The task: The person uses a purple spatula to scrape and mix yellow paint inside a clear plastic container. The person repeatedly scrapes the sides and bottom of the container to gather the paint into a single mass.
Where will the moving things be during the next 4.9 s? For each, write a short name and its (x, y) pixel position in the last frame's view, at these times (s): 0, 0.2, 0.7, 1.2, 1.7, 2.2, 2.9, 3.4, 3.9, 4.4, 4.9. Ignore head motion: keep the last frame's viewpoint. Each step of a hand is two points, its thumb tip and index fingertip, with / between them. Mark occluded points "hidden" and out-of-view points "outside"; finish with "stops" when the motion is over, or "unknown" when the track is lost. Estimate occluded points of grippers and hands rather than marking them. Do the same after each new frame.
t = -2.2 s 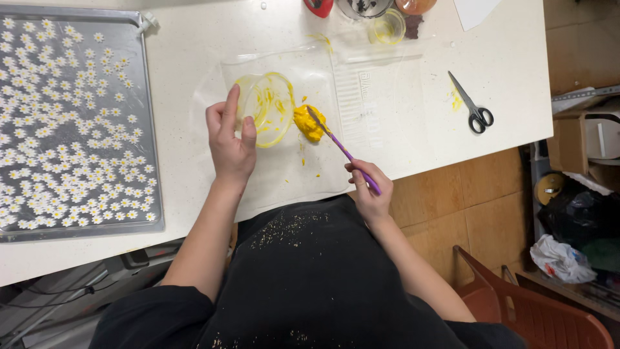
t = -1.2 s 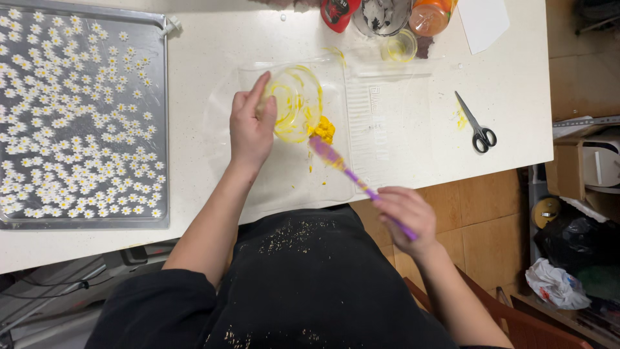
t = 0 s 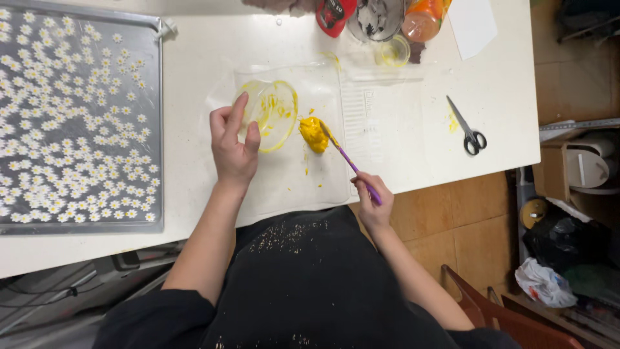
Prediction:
clear plastic container: (268, 115) (273, 117) (291, 121) (269, 101) (291, 110) (281, 106) (272, 120) (285, 127) (300, 139) (323, 147) (323, 144)
purple spatula: (349, 160) (354, 161) (368, 151) (366, 175) (346, 129) (349, 139) (349, 140) (388, 145) (374, 140) (366, 142) (382, 149)
left hand: (257, 123)/(245, 97) (263, 127)/(250, 100) (272, 128)/(253, 97) (258, 108)/(232, 73) (296, 140)/(279, 92) (288, 130)/(261, 91) (277, 138)/(244, 105) (254, 140)/(236, 114) (274, 156)/(255, 119) (304, 160)/(287, 124) (312, 162)/(287, 123)
right hand: (359, 183)/(358, 175) (368, 182)/(366, 174) (396, 178)/(390, 163) (388, 199)/(385, 190) (380, 128)/(366, 126) (369, 151)/(362, 142) (368, 151)/(361, 143) (441, 149)/(421, 148) (409, 142)/(397, 138) (405, 145)/(393, 141) (418, 150)/(406, 145)

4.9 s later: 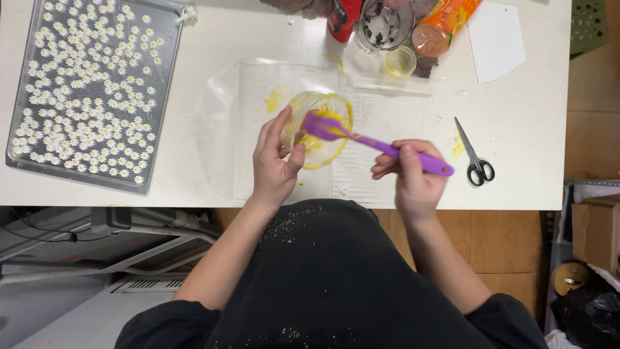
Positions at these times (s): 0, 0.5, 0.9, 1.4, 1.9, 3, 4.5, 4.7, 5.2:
clear plastic container: (318, 129) (319, 123) (319, 123) (324, 130) (316, 131) (333, 173) (318, 121) (314, 109) (306, 99)
purple spatula: (374, 143) (368, 135) (360, 136) (356, 136) (384, 141) (393, 192) (368, 161) (358, 161) (385, 135)
left hand: (305, 142)/(289, 107) (306, 141)/(288, 104) (307, 136)/(288, 103) (297, 133)/(293, 103) (281, 137)/(285, 103) (331, 143)/(338, 136) (308, 119)/(304, 92) (305, 116)/(296, 88) (301, 133)/(285, 97)
right hand: (408, 147)/(397, 143) (398, 138)/(386, 134) (385, 139)/(376, 136) (387, 139)/(375, 136) (426, 146)/(413, 144) (416, 200)/(409, 200) (387, 173)/(379, 166) (380, 168)/(368, 162) (420, 149)/(407, 143)

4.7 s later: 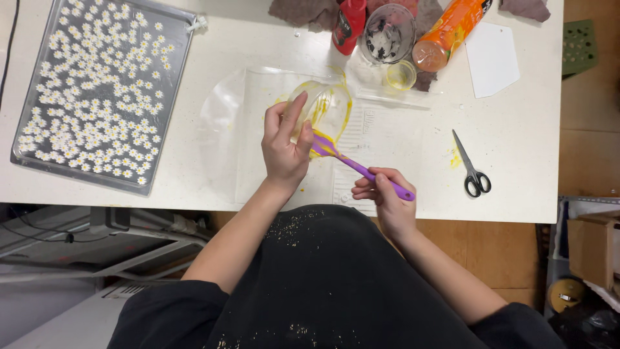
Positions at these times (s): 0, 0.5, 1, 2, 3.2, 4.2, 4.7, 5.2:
clear plastic container: (320, 116) (313, 106) (332, 123) (347, 157) (351, 206) (314, 141) (277, 136) (262, 119)
purple spatula: (360, 169) (387, 144) (393, 137) (421, 117) (407, 152) (380, 160) (348, 164) (315, 164)
left hand: (311, 122)/(303, 96) (307, 138)/(292, 104) (331, 144)/(324, 113) (346, 111)/(363, 122) (367, 163)/(376, 190) (303, 121)/(308, 105) (264, 113)/(270, 98) (253, 104)/(259, 86)
right hand: (382, 176)/(370, 171) (422, 159)/(409, 152) (423, 138)/(415, 134) (452, 105)/(442, 106) (439, 136)/(427, 135) (404, 166)/(390, 162) (378, 171)/(363, 166) (336, 168)/(324, 166)

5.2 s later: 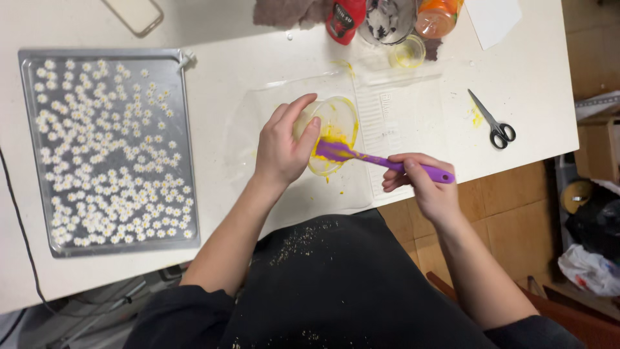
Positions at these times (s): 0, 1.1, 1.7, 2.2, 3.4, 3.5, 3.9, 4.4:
clear plastic container: (326, 134) (327, 118) (344, 113) (344, 109) (322, 95) (299, 105) (294, 126) (333, 130)
purple spatula: (382, 161) (368, 160) (390, 162) (395, 191) (413, 169) (397, 180) (368, 163) (370, 178)
left hand: (315, 121)/(312, 97) (310, 131)/(303, 97) (318, 105)/(317, 79) (319, 89)/(320, 71) (306, 105)/(297, 73) (281, 112)/(269, 84) (282, 130)/(268, 107) (317, 124)/(310, 106)
right hand: (408, 161)/(391, 160) (396, 160)/(377, 159) (402, 195)/(402, 178) (402, 230)/(398, 207) (453, 202)/(442, 187) (412, 211)/(408, 198) (382, 181)/(378, 173) (378, 205)/(379, 197)

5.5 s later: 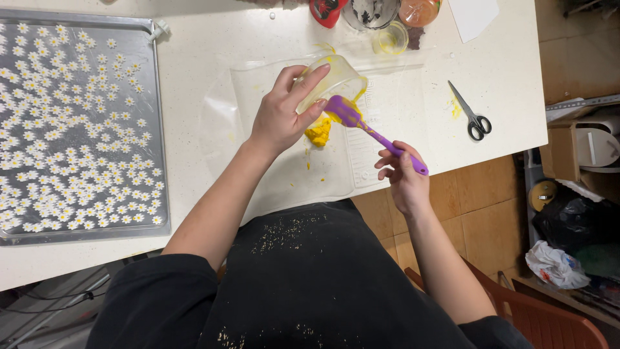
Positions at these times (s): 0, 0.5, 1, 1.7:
clear plastic container: (330, 87) (321, 81) (309, 97) (319, 83)
purple spatula: (375, 135) (374, 149) (346, 159) (380, 137)
left hand: (326, 103)/(326, 68) (316, 99)/(313, 65) (287, 85)/(284, 70) (309, 92)/(308, 59)
right hand: (406, 151)/(395, 142) (406, 161)/(393, 156) (355, 189)/(355, 175) (403, 162)/(397, 150)

